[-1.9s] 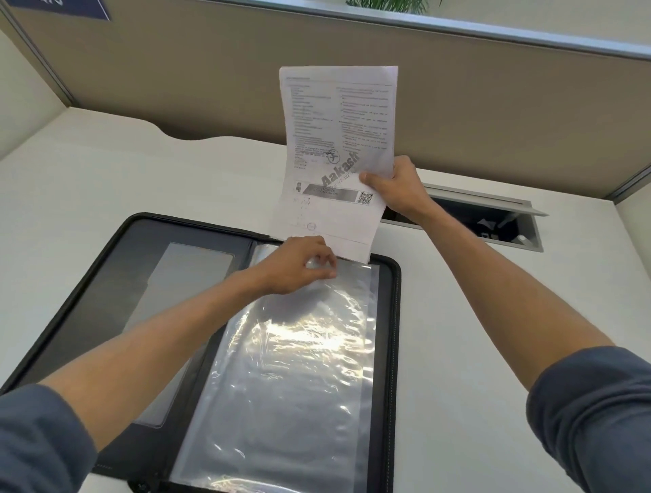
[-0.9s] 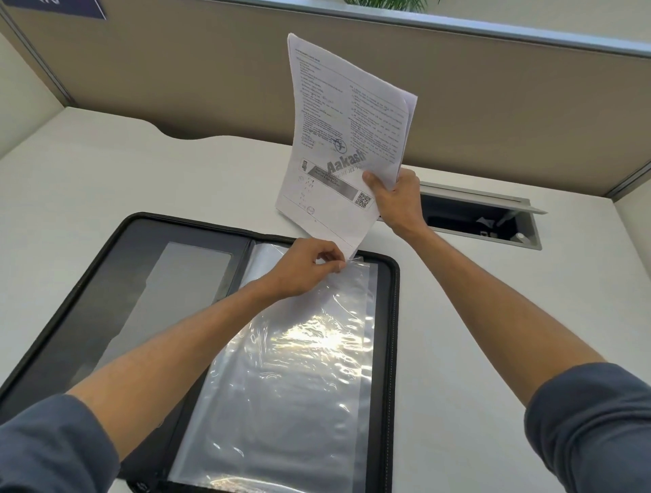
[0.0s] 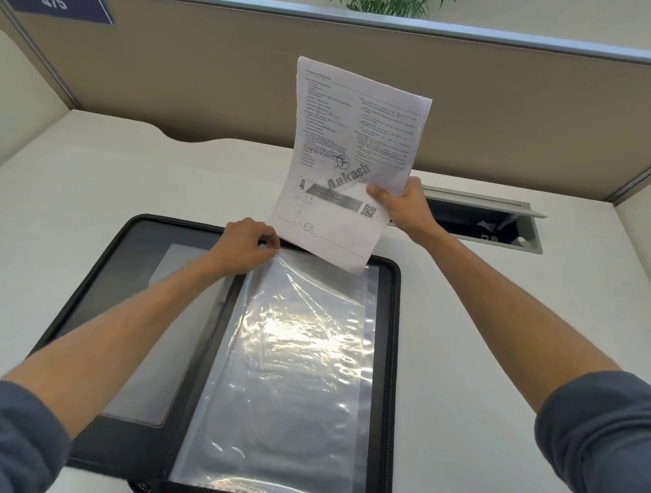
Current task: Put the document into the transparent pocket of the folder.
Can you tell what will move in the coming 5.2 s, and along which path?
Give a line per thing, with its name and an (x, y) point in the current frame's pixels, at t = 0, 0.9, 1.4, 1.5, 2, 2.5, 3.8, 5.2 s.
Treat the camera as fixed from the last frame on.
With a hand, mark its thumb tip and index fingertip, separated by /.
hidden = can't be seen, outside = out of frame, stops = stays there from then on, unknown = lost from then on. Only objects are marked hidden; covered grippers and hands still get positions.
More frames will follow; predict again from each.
printed white paper document: (346, 166) (336, 169) (339, 172) (337, 174) (337, 175) (331, 177) (331, 185) (342, 184)
left hand: (274, 249)/(278, 250) (267, 246)/(269, 252) (269, 246)/(270, 250) (269, 247)/(271, 250) (267, 243)/(268, 248) (280, 247)/(283, 251) (363, 278)/(361, 274) (283, 251)/(285, 256)
right hand: (370, 187)/(369, 179) (363, 188)/(360, 176) (365, 188)/(363, 175) (364, 189)/(362, 176) (366, 190)/(363, 176) (357, 191)/(354, 180) (359, 197)/(358, 187) (364, 198)/(365, 183)

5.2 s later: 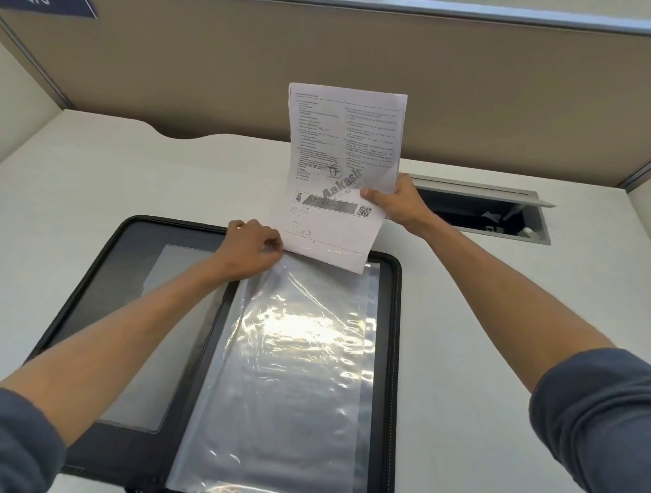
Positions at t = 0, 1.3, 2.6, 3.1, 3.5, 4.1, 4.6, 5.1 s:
printed white paper document: (339, 178) (327, 198) (311, 258) (311, 265) (306, 283) (291, 332) (284, 349) (281, 358)
left hand: (278, 250)/(281, 254) (293, 251)/(292, 249) (270, 220)/(266, 215) (275, 210)/(273, 182) (269, 217)/(280, 195) (261, 230)/(264, 234) (280, 275)/(269, 239) (278, 278)/(271, 250)
right hand: (362, 192)/(362, 176) (348, 206)/(344, 192) (364, 232)/(368, 220) (365, 211)/(382, 189) (363, 215)/(355, 210) (342, 246)/(347, 245) (335, 282)/(345, 259) (337, 285)/(344, 267)

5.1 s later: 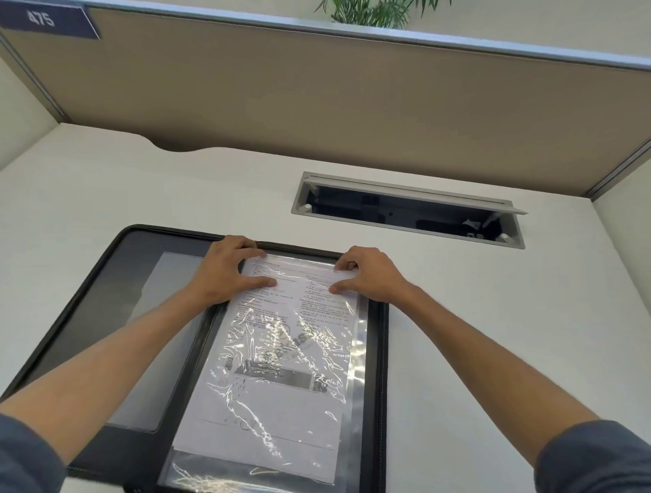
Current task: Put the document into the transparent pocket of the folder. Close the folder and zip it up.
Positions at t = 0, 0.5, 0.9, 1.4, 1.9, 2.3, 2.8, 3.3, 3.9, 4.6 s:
printed white paper document: (277, 356) (274, 368) (277, 370) (343, 372) (343, 372) (343, 372) (343, 372) (343, 372) hidden hidden
maroon and black zip folder: (206, 359) (206, 359) (206, 359) (206, 359) (206, 359) (266, 342) (266, 344) (297, 466) (372, 395) (364, 386)
left hand: (273, 281)/(266, 256) (275, 280)/(264, 262) (259, 305)/(246, 268) (273, 345)/(252, 288) (313, 332)/(290, 282) (177, 314)/(130, 308) (131, 310)/(104, 308) (191, 279)/(225, 278) (336, 408)/(330, 373) (290, 425)/(277, 373)
right hand: (329, 288)/(336, 271) (328, 287)/(336, 276) (326, 298)/(339, 266) (322, 365)/(349, 315) (371, 357)/(393, 308) (362, 386)/(386, 341) (347, 396)/(369, 351) (259, 415)/(263, 337) (457, 442)/(451, 388) (418, 466)/(442, 427)

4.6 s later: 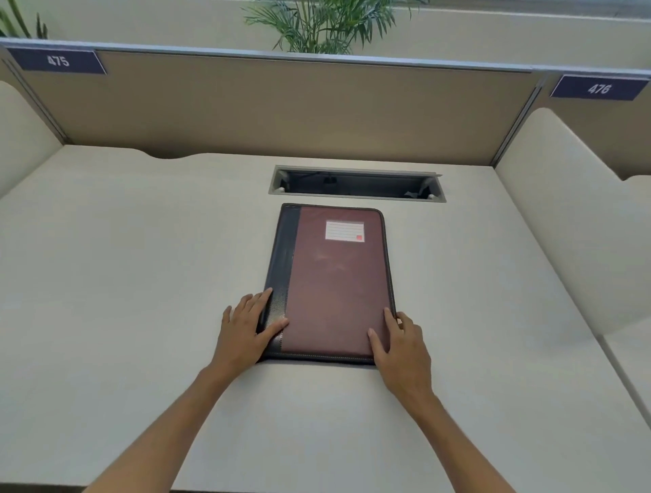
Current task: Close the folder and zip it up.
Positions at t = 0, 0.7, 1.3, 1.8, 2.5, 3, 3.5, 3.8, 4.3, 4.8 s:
left hand: (281, 317)/(269, 289) (226, 362)/(237, 354) (228, 361)/(230, 363) (229, 359)/(229, 364) (227, 362)/(229, 364) (372, 373)/(365, 333) (370, 358)/(373, 336) (371, 360)/(373, 340) (386, 338)/(369, 309) (378, 306)/(359, 267)
right hand: (373, 331)/(389, 309) (247, 380)/(246, 359) (244, 365)/(253, 377) (304, 376)/(309, 386) (394, 377)/(403, 390) (393, 369)/(400, 382) (410, 349)/(416, 359) (401, 305)/(405, 315) (400, 291)/(399, 295) (400, 272)/(403, 282)

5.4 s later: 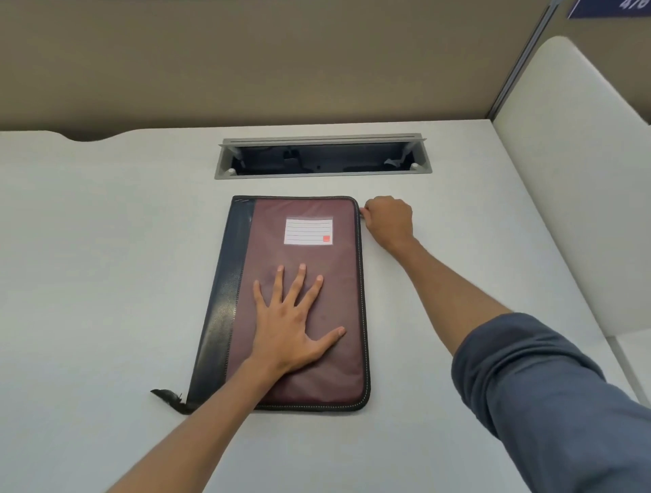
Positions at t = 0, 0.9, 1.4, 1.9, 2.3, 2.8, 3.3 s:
left hand: (341, 327)/(320, 277) (280, 251)/(230, 218) (281, 250)/(232, 216) (281, 250)/(230, 215) (281, 248)/(230, 215) (251, 267)/(212, 258) (240, 306)/(215, 301)
right hand: (366, 206)/(375, 217) (357, 193)/(357, 195) (295, 188)/(299, 188) (258, 180)/(265, 190) (251, 186)/(254, 190) (323, 236)/(337, 219) (329, 327)/(361, 289)

